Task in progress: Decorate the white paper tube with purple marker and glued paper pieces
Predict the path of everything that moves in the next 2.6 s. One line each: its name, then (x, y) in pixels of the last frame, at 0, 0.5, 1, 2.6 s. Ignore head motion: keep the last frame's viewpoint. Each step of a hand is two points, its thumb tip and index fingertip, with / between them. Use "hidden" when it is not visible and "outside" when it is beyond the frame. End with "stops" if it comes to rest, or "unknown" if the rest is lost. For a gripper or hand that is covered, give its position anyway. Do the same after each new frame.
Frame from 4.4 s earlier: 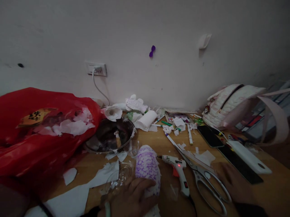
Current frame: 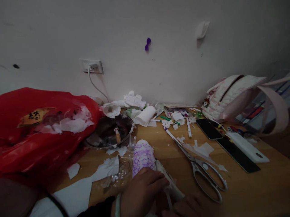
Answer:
white hot glue gun: hidden hidden (170, 184) (184, 180)
translucent glue stick: (169, 201) (170, 202) (172, 205) (222, 176)
left hand: (168, 190)/(171, 185) (167, 192)/(172, 185) (166, 190)/(172, 186) outside

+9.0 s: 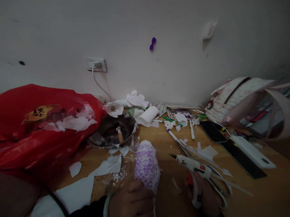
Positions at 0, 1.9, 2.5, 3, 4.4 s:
white hot glue gun: (194, 168) hidden (190, 159) stops
translucent glue stick: (231, 184) hidden (224, 177) stops
small clear plastic piece: (175, 186) (175, 186) (175, 186) (174, 182) (158, 177)

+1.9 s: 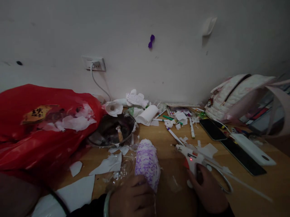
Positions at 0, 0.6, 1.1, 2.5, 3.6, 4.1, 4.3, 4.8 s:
small clear plastic piece: (175, 184) (175, 184) (174, 180) (158, 175) stops

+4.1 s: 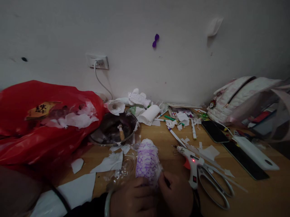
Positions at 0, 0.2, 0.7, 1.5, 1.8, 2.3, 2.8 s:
small clear plastic piece: (159, 173) (159, 173) (160, 174) (162, 175) (163, 175) (164, 177) (161, 176)
left hand: (159, 213)/(153, 215) (159, 214)/(154, 214) (159, 215)/(154, 215) (158, 216)/(155, 216) outside/(157, 216) outside/(155, 216) (156, 213)/(163, 207)
right hand: (162, 174)/(161, 188) (161, 174)/(161, 188) (162, 174)/(164, 190) (164, 174)/(167, 192) (164, 174)/(169, 192) (170, 172)/(169, 191) (168, 178)/(166, 193)

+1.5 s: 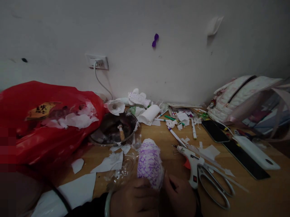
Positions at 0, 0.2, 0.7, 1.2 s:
left hand: (159, 216)/(156, 216) outside/(157, 216) outside/(156, 216) (156, 213)/(163, 206)
right hand: (164, 173)/(167, 191) (165, 174)/(169, 192) (170, 172)/(169, 191) (168, 177)/(167, 193)

